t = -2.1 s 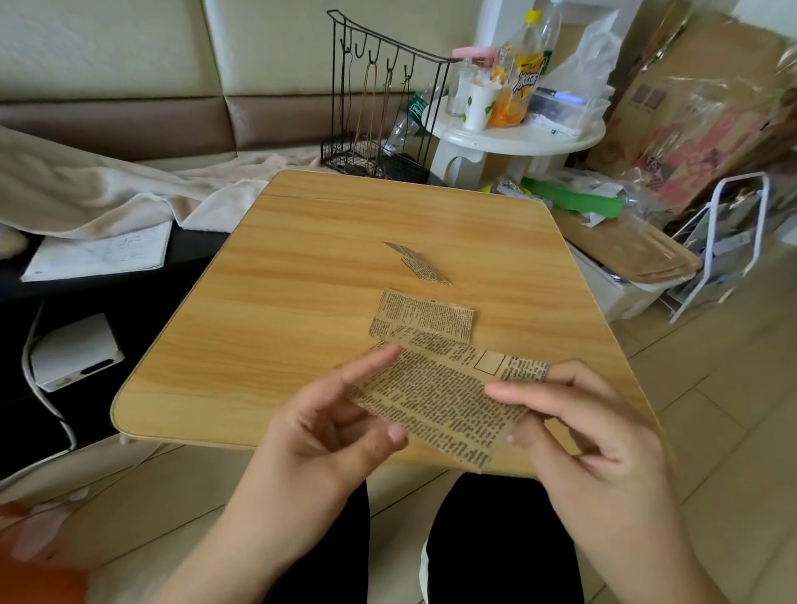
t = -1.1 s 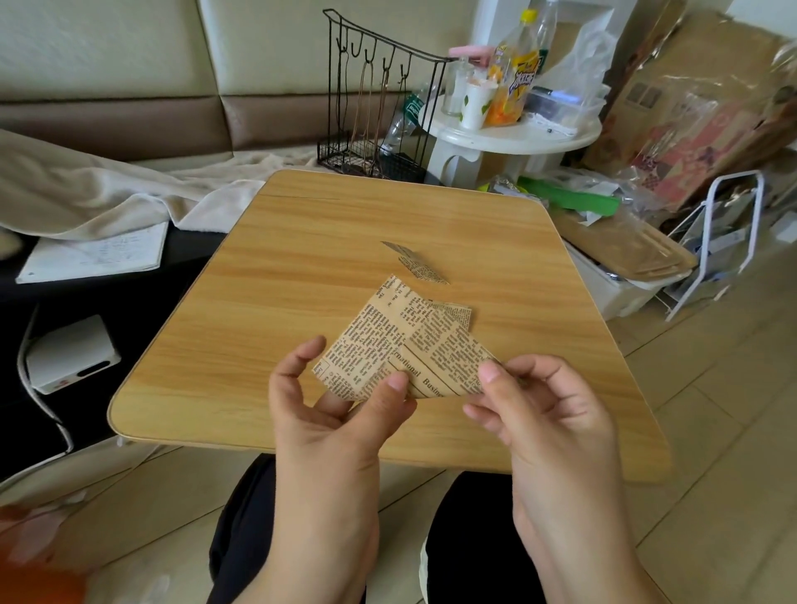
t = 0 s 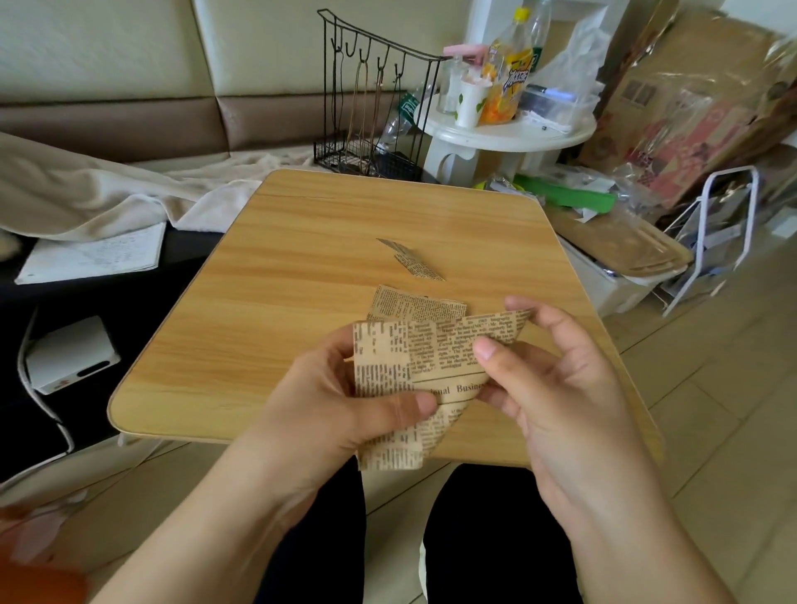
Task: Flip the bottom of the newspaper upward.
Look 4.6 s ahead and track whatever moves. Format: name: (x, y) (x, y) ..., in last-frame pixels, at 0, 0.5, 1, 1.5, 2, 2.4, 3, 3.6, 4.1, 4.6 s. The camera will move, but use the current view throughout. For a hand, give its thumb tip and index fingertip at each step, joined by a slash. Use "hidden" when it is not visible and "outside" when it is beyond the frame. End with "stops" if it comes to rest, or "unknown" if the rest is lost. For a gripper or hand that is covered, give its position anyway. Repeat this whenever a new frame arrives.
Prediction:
large brown newspaper sheet: (417, 374) (412, 384) (408, 381) (412, 391) (413, 382) (408, 379) (398, 380) (394, 384) (395, 385) (387, 381)
left hand: (434, 423)/(429, 345) (428, 357)/(426, 303) (417, 349)/(421, 325) (407, 349)/(412, 338) (436, 357)/(420, 324) (419, 355)/(429, 321) (403, 359)/(415, 325) (399, 361)/(411, 323) (397, 360)/(396, 307) (393, 362)/(393, 305)
right hand: (456, 343)/(495, 294) (461, 361)/(483, 293) (449, 343)/(466, 307) (469, 339)/(465, 303) (462, 331)/(470, 296) (491, 335)/(490, 291) (481, 325)/(474, 320) (490, 313)/(492, 321) (427, 345)/(419, 335) (432, 347)/(425, 336)

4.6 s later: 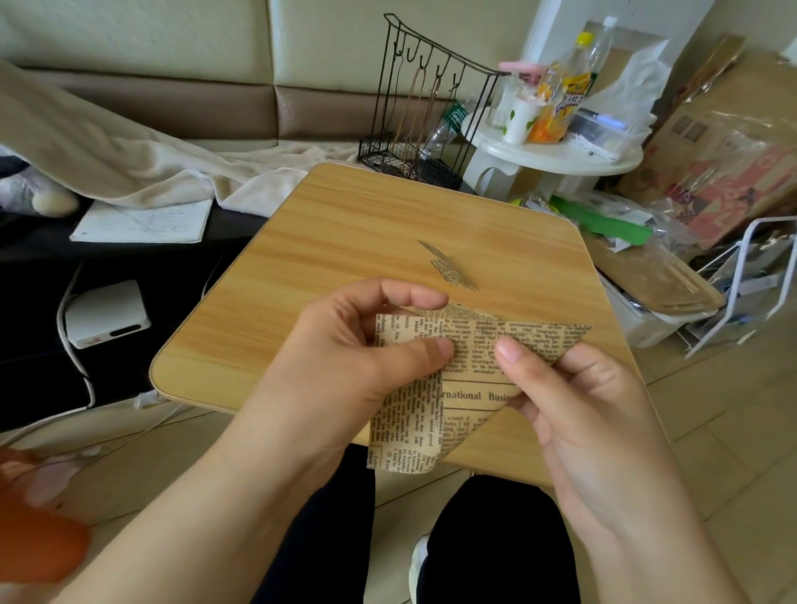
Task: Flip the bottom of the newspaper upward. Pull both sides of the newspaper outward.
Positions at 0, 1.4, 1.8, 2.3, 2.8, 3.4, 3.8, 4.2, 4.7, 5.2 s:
large brown newspaper sheet: (448, 380) (461, 397) (457, 399) (449, 402) (408, 405) (401, 380) (392, 379) (392, 376) (392, 376) (397, 380)
left hand: (461, 362)/(463, 307) (480, 365)/(484, 328) (475, 363)/(487, 321) (469, 365)/(484, 325) (424, 374)/(438, 347) (405, 354)/(408, 324) (398, 414)/(395, 401) (394, 393)/(395, 398) (400, 399)/(400, 396) (397, 400)/(399, 392)
right hand: (502, 353)/(482, 341) (506, 362)/(492, 354) (495, 359)/(494, 341) (488, 364)/(496, 362) (477, 396)/(476, 390) (425, 374)/(430, 387) (423, 375)/(430, 398) (421, 377)/(430, 394) (423, 402)/(412, 397) (416, 411)/(415, 419)

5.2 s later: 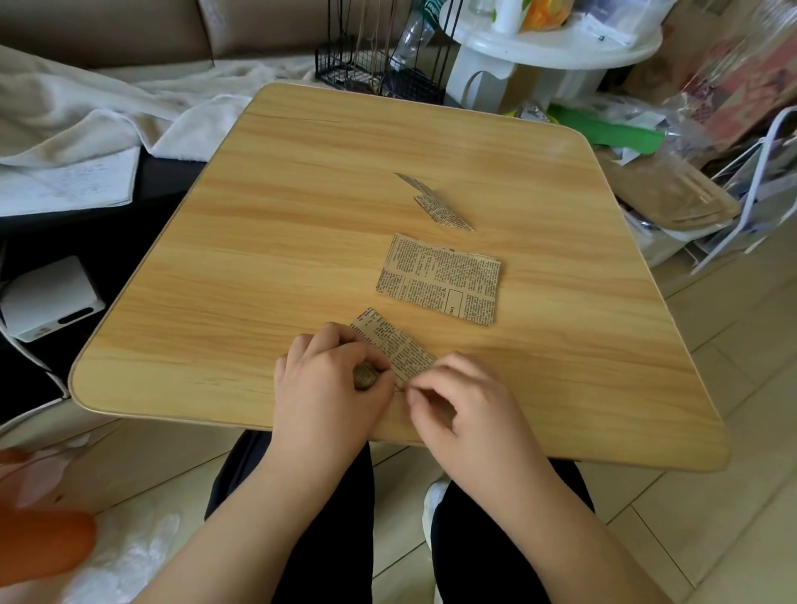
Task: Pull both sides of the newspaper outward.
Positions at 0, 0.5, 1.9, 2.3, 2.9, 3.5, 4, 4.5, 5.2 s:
large brown newspaper sheet: (384, 354) (388, 356) (363, 360) (373, 352) (371, 358) (375, 358) (374, 358) (365, 358) (350, 382)
left hand: (387, 376)/(387, 367) (388, 372)/(388, 365) (335, 376)/(331, 378) (380, 370)/(376, 371) (350, 374)/(341, 381) (345, 377)/(325, 377) (345, 377)/(327, 376) (332, 376)/(320, 376) (279, 377)/(315, 370)
right hand: (409, 391)/(409, 398) (442, 377)/(458, 391) (393, 380)/(419, 393) (390, 381)/(413, 390) (408, 385)/(431, 388) (451, 388)/(475, 396) (396, 373)/(427, 381) (380, 381)/(412, 383) (362, 455)/(371, 425)

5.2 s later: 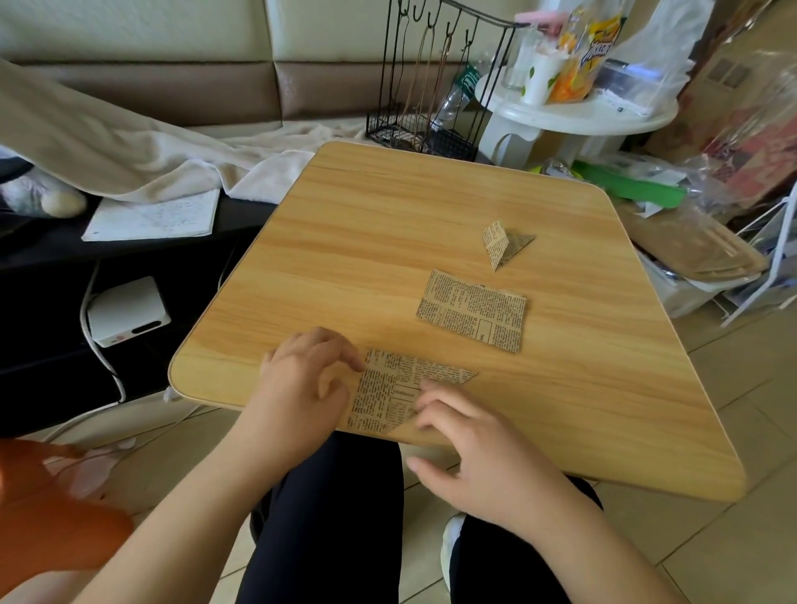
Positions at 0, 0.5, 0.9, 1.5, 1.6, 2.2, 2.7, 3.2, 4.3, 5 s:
large brown newspaper sheet: (396, 389) (420, 388) (421, 412) (422, 415) (428, 414) (424, 393) (420, 394) stops
left hand: (341, 379)/(369, 376) (395, 414)/(417, 407) (394, 432)/(422, 413) (401, 442)/(405, 431) (406, 433)/(398, 433) (403, 393)/(391, 401) (383, 412)/(389, 403) (385, 411)/(402, 399) (421, 458)/(424, 422) (418, 416)/(411, 420)
right hand: (404, 452)/(410, 430) (423, 430)/(429, 424) (468, 435)/(451, 424) (467, 453)/(472, 462) (461, 445)/(486, 463) (451, 409)/(470, 423) (452, 397)/(474, 425) (439, 398)/(473, 423) (452, 450)/(444, 417) (416, 422)/(437, 427)

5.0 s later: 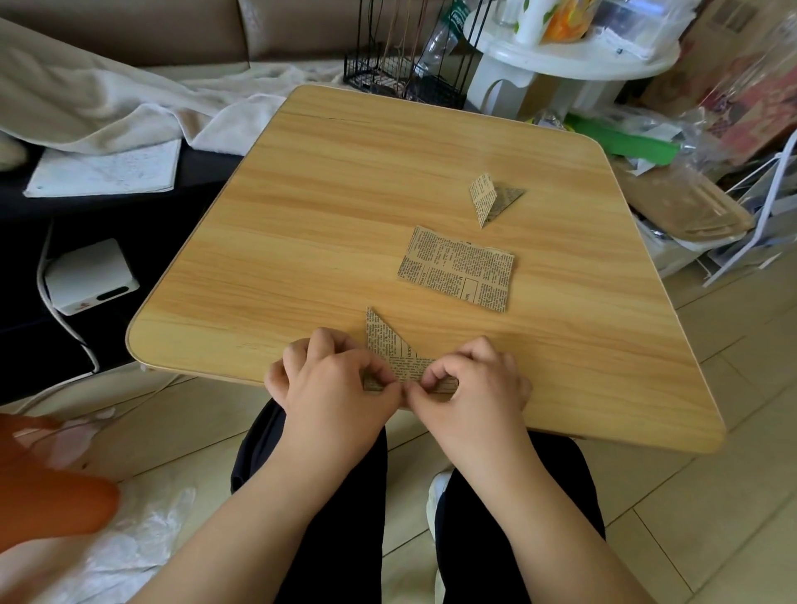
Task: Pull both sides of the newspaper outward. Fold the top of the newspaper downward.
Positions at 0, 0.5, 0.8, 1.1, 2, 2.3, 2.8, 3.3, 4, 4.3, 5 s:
large brown newspaper sheet: (397, 360) (403, 366) (402, 362) (396, 361) (399, 363) (399, 364) (401, 362) (409, 353) (469, 319) (472, 312) (457, 299)
left hand: (400, 379)/(392, 383) (395, 378)/(391, 385) (397, 375)/(392, 380) (376, 373)/(372, 384) (385, 373)/(370, 379) (385, 375)/(372, 379) (383, 375)/(364, 380) (397, 413)/(402, 366) (422, 388)/(410, 287) (457, 412)/(476, 382) (482, 417)/(467, 398)
right hand: (397, 385)/(420, 389) (454, 386)/(468, 397) (411, 382)/(432, 389) (399, 381)/(424, 396) (407, 380)/(436, 388) (440, 382)/(467, 394) (407, 379)/(425, 327) (451, 384)/(429, 377) (502, 406)/(479, 375) (478, 419)/(473, 382) (497, 386)/(490, 370)

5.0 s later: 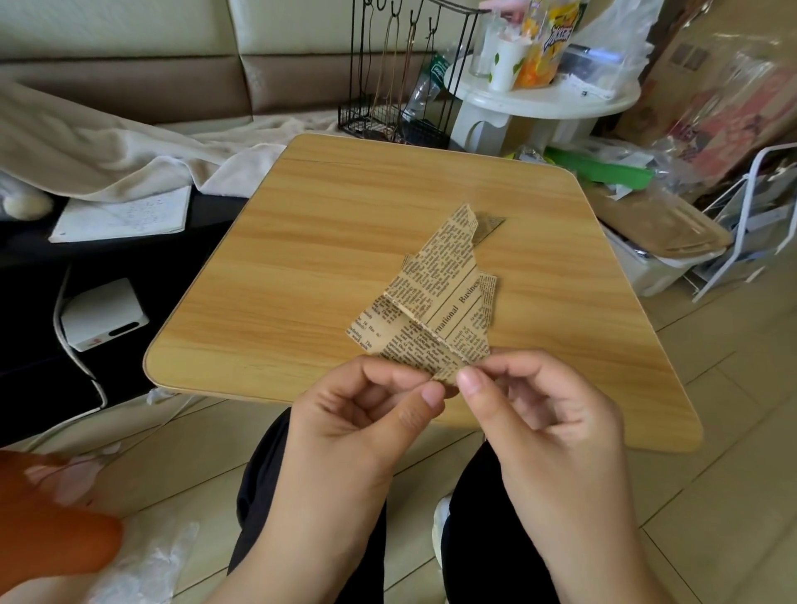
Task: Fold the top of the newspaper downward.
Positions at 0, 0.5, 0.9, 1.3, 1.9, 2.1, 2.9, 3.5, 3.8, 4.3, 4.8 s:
large brown newspaper sheet: (430, 309) (428, 297) (415, 299) (413, 302) (413, 307) (413, 309) (408, 335) (402, 341) stops
left hand: (454, 406)/(441, 390) (432, 354)/(371, 287) (451, 344)/(442, 308) (448, 345)/(451, 314) (457, 352)/(439, 319) (451, 352)/(430, 310) (454, 375)/(459, 331) (463, 388)/(466, 338) (459, 381)/(465, 335) (460, 385)/(470, 339) (466, 387)/(466, 341)
right hand: (464, 378)/(462, 367) (455, 364)/(461, 360) (452, 359)/(485, 329) (453, 358)/(449, 371) (454, 354)/(458, 369) (467, 361)/(461, 378) (474, 364)/(484, 392) (474, 369)/(488, 383) (496, 375)/(496, 392) (469, 368)/(478, 395) (458, 377)/(474, 409)

